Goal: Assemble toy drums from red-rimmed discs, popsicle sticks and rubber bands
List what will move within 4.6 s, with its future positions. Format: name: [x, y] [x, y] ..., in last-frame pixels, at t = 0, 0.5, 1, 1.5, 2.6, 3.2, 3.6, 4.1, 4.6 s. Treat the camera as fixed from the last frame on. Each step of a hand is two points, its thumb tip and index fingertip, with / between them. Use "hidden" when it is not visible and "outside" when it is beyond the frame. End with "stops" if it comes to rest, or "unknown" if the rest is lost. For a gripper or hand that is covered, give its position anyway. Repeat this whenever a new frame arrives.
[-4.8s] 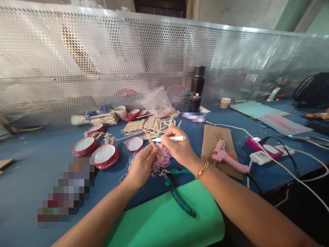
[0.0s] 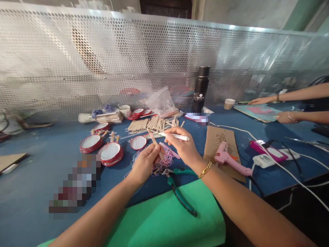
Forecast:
right hand: [166, 135]/[165, 135] [167, 136]/[171, 142] [163, 139]/[169, 145] [165, 137]/[170, 144] [164, 137]/[168, 144] [164, 137]/[168, 143] [165, 136]/[169, 143] [165, 134]/[168, 138] [167, 133]/[170, 135]

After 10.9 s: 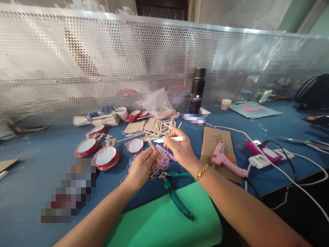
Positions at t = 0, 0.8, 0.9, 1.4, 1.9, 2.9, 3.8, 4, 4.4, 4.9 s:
white marker pen: [170, 139] [168, 141] [170, 140] [168, 141] [167, 143] [169, 141] [170, 136] [171, 138] [177, 134] [171, 140]
right hand: [163, 137]/[168, 143] [161, 139]/[167, 145] [162, 138]/[168, 144] [161, 140]/[167, 145] [161, 140]/[166, 145] [162, 139]/[168, 145] [164, 137]/[164, 136] [164, 136]/[168, 143] [171, 130]/[171, 135] [164, 138]/[168, 145]

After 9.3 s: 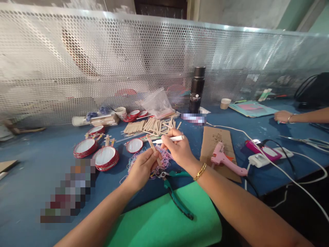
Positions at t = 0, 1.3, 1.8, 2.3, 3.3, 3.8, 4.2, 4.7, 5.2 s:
white marker pen: [169, 140] [170, 139] [168, 141] [168, 141] [167, 141] [168, 141] [175, 134] [170, 136] [168, 143]
wooden popsicle stick: [153, 146] [152, 146] [152, 146] [152, 147] [152, 148] [151, 147] [148, 145] stops
left hand: [163, 150]/[160, 161] [162, 149]/[159, 161] [163, 150]/[159, 161] [163, 150]/[159, 161] [162, 150]/[158, 161] [162, 149]/[158, 159] [158, 147]/[156, 158] [153, 145]/[152, 154] [154, 147]/[155, 148]
right hand: [162, 135]/[166, 143] [162, 135]/[167, 143] [161, 137]/[165, 145] [161, 137]/[165, 145] [160, 140]/[164, 144] [162, 140]/[166, 145] [169, 131]/[171, 136] [169, 142]/[165, 136] [171, 143]/[163, 141]

